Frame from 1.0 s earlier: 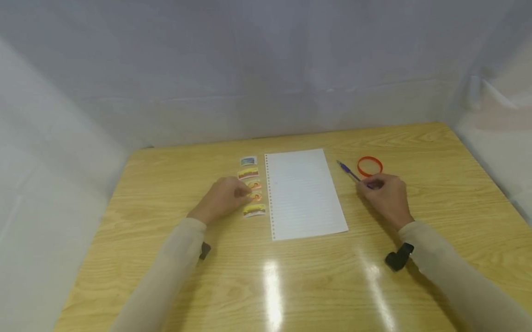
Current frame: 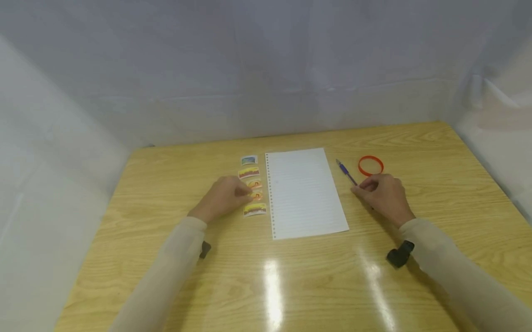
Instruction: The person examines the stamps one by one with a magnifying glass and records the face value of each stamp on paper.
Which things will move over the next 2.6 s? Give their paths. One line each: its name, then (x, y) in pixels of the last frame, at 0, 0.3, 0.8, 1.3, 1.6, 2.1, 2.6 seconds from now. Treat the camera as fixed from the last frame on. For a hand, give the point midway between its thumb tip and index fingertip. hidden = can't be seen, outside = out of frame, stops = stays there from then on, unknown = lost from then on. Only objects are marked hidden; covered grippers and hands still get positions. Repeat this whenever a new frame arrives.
right hand: (347, 190) (349, 187) (364, 177) (372, 182) (371, 187) stops

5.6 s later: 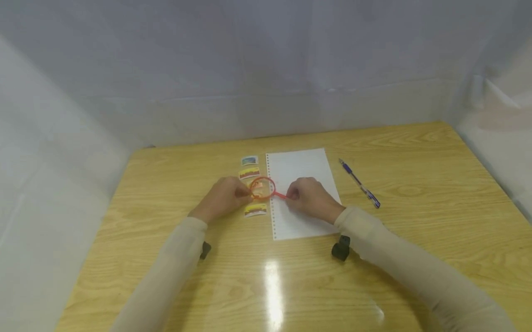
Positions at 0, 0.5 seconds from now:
red magnifying glass: (267, 189) (275, 181)

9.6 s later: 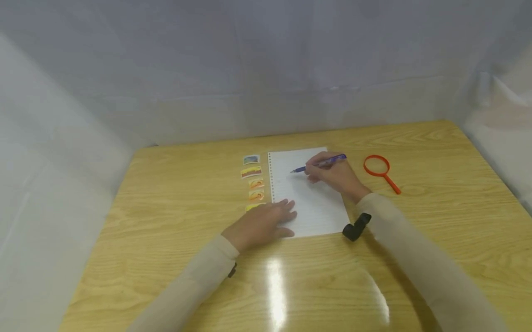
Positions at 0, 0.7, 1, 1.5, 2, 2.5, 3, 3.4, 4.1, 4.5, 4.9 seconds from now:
right hand: (298, 167) (288, 171) (289, 173) stops

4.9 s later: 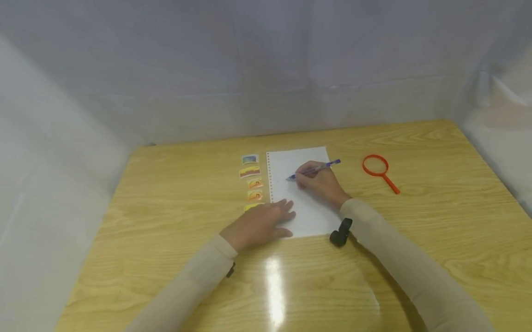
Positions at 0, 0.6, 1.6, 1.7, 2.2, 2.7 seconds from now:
blue ballpoint pen: (313, 170) (314, 170) (314, 169) (314, 169) (314, 168) (322, 162)
right hand: (289, 175) (289, 176) (290, 175) (290, 175) (290, 174) (296, 167)

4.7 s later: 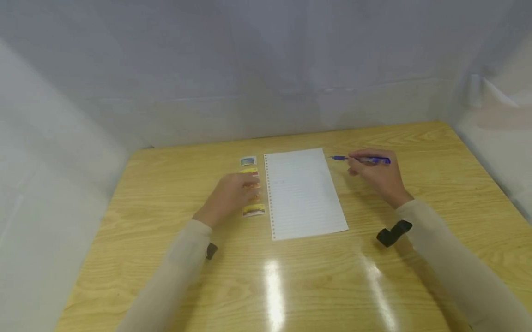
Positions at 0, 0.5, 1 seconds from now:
right hand: (339, 159) (346, 162) (348, 166)

